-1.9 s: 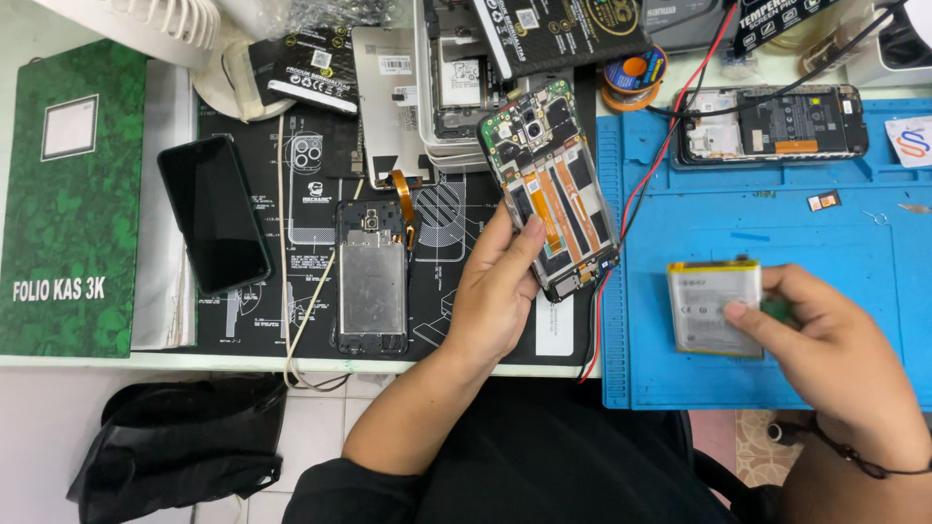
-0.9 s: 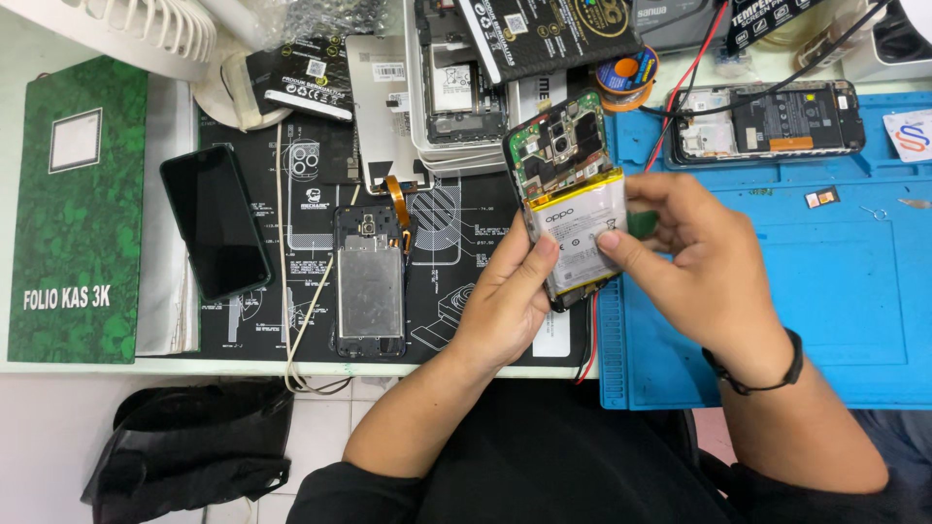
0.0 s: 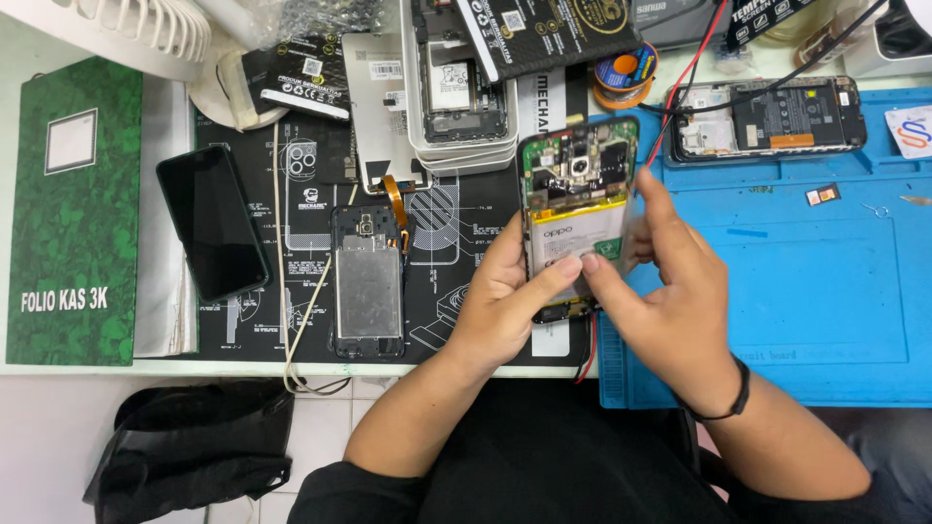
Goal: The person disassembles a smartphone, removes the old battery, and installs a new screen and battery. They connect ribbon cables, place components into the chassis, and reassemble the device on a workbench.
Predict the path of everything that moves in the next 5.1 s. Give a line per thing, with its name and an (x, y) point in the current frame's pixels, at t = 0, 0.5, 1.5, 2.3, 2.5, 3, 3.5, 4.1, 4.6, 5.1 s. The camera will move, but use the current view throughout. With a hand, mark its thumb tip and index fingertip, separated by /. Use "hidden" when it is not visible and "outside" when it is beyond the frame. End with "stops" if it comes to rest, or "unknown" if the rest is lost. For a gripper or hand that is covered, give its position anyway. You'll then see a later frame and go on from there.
black Oppo smartphone with open back: (577, 218) (603, 240) (617, 241) (583, 226) (583, 226) stops
silver Oppo battery with yellow edge: (578, 253) (594, 273) (604, 282) hidden hidden hidden hidden hidden hidden hidden
left hand: (571, 266)/(571, 203) (586, 287)/(595, 226) (595, 326)/(610, 242) (613, 328)/(576, 204) stops
right hand: (592, 265)/(638, 184) (647, 246)/(647, 214) (664, 234)/(652, 201) (616, 261)/(642, 190) (611, 258)/(642, 187) (610, 255)/(637, 196) (611, 255)/(633, 204) stops

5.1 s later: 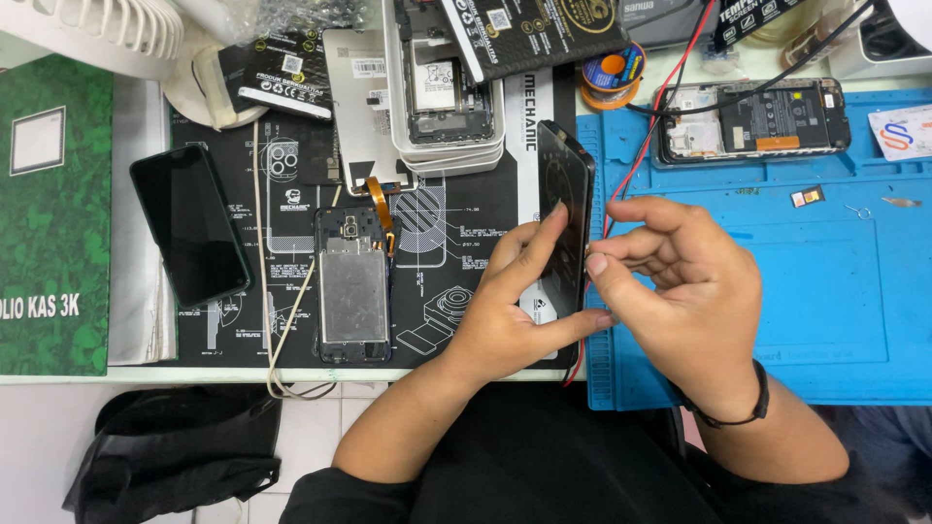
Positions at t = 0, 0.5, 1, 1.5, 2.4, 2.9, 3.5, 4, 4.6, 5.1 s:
black Oppo smartphone with open back: (565, 227) (565, 227) (565, 227) (565, 227) (565, 228) (569, 227) (588, 225) (579, 248) (568, 250) (545, 252)
left hand: (602, 331)/(562, 210) (601, 331)/(562, 210) (601, 331)/(562, 210) (602, 330)/(560, 210) (601, 330)/(562, 210) (604, 330)/(565, 209) (597, 311)/(558, 197) (565, 273)/(555, 214) (552, 290)/(535, 219) (535, 285)/(517, 225)
right hand: (598, 260)/(620, 210) (598, 262)/(618, 212) (597, 260)/(617, 213) (596, 260)/(616, 213) (597, 264)/(617, 214) (600, 263)/(620, 214) (602, 255)/(622, 206) (614, 248)/(616, 201) (593, 287)/(602, 206) outside

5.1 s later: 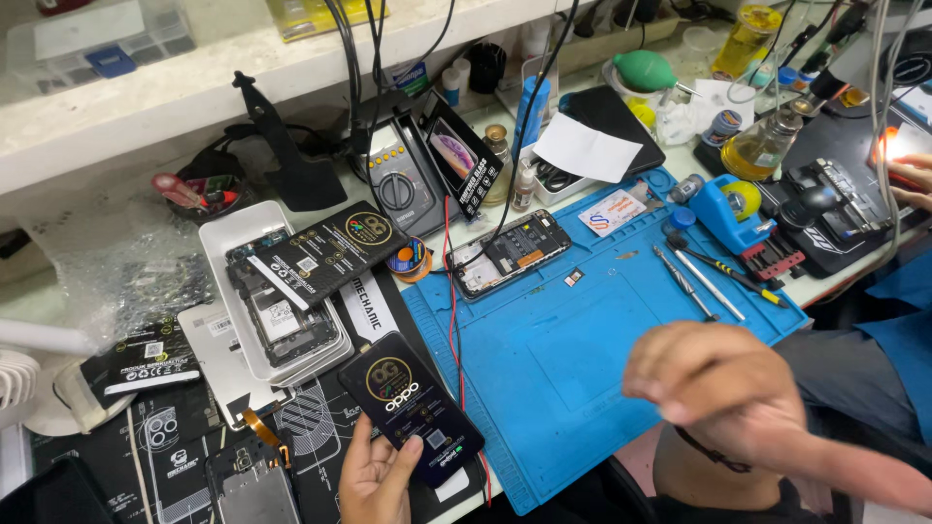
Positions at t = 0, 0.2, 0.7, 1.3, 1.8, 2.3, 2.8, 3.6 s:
left hand: (413, 440)/(381, 398) (406, 441)/(373, 396) (396, 450)/(366, 398) (409, 453)/(367, 398) (411, 456)/(372, 400) (400, 455)/(379, 404) (413, 461)/(375, 405) (405, 450)/(376, 398)
right hand: (809, 435)/(646, 392) (484, 383)/(471, 363) (427, 425)/(407, 407) (435, 421)/(410, 398) (436, 423)/(413, 405) stops

